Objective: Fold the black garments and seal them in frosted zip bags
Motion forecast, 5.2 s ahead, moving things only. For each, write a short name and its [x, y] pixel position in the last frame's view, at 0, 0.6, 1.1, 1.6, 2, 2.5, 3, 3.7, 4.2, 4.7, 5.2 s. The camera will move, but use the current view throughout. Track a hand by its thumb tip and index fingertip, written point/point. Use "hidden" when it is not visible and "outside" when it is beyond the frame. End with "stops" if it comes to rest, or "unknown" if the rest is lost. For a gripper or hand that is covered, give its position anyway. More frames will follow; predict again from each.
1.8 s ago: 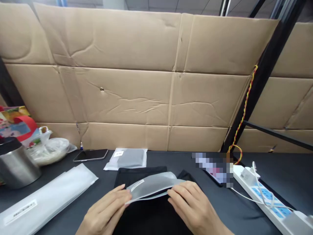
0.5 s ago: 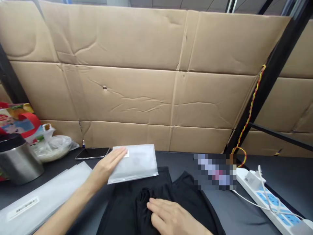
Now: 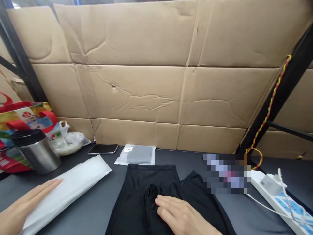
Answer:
frosted zip bag with barcode label: [117, 169] [70, 186] stops
black garment: [156, 208] [157, 202] [173, 203] [154, 192] [147, 195] [161, 192] [166, 210] [156, 200] [156, 195] [164, 198] [164, 198]
right hand: [162, 219]/[157, 213] [170, 215]/[160, 202] [188, 196]/[188, 177] [185, 187]/[187, 176] [176, 188]/[170, 179] [201, 177]/[202, 171] [221, 209]/[219, 213] [175, 176]/[172, 170] [178, 159]/[176, 160] [191, 178]/[191, 173] [196, 174]/[197, 182]

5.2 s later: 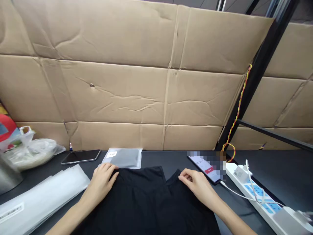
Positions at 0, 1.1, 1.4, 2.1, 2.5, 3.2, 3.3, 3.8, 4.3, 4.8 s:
frosted zip bag with barcode label: [123, 158] [123, 158] [123, 158] [123, 158] [123, 158] [135, 161] [141, 174] [148, 184] [146, 188] [146, 182]
black garment: [149, 204] [145, 205] [143, 206] [138, 205] [139, 202] [137, 216] stops
black garment: [125, 158] [125, 158] [125, 158] [125, 158] [125, 158] [137, 160] [143, 174] [148, 184] [146, 189] [146, 184]
left hand: [118, 170]/[119, 169] [127, 215]/[130, 186] [121, 218]/[125, 189] outside/[122, 212] [119, 192]/[122, 173] [114, 183]/[109, 161] [116, 192]/[124, 177] [122, 194]/[125, 192] [125, 199]/[131, 193] [117, 196]/[121, 189]
right hand: [180, 174]/[182, 181] [151, 190]/[155, 169] unknown

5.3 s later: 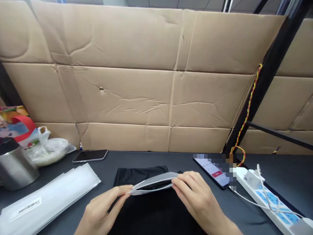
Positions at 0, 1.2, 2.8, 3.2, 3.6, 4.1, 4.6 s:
frosted zip bag with barcode label: [153, 183] [156, 189] hidden hidden [55, 201] stops
black garment: [154, 185] [157, 194] [136, 213] [135, 215] [154, 198] [153, 198] [144, 195]
left hand: [128, 198]/[131, 191] [139, 210]/[143, 182] unknown
right hand: [180, 185]/[173, 185] [175, 198]/[169, 201] [142, 227]/[140, 221] outside/[138, 223] [177, 176]/[172, 173] [170, 175]/[171, 172] [177, 184]/[176, 173]

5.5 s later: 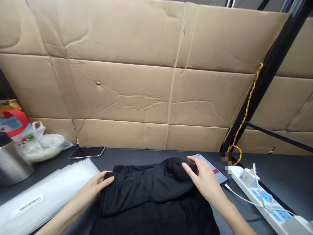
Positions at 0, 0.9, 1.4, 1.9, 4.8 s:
black garment: [149, 187] [155, 207] [145, 201] [147, 190] [151, 170]
right hand: [186, 165]/[187, 159] [212, 209]/[211, 211] [162, 170]/[160, 172] [168, 191]/[162, 187] [172, 174]/[167, 163]

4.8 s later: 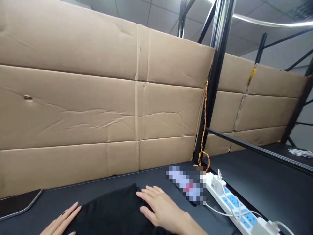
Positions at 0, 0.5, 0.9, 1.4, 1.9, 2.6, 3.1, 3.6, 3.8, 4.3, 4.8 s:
black garment: [112, 215] [113, 215] [113, 222] outside outside outside outside outside outside [124, 233] outside
right hand: [142, 212]/[136, 194] [142, 211]/[136, 194] [142, 211]/[136, 195] [142, 211]/[139, 198] [129, 191]/[127, 192] [148, 226]/[143, 226] unknown

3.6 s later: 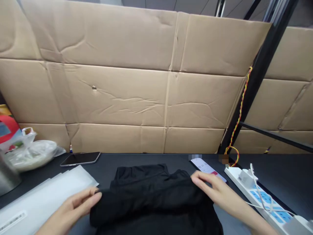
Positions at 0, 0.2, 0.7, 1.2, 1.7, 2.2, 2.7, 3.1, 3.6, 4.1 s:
black garment: [149, 198] [153, 187] [159, 187] [156, 188] [138, 190] [141, 192] [143, 191] [152, 189] [153, 187] [131, 193]
right hand: [193, 179]/[193, 189] [181, 164]/[183, 170] [201, 198]/[188, 183] [200, 190]/[191, 182] [158, 199]/[142, 183] [166, 173]/[167, 175] [164, 176]/[168, 180] [175, 174]/[180, 176] [173, 174]/[176, 176] [141, 187]/[132, 184]

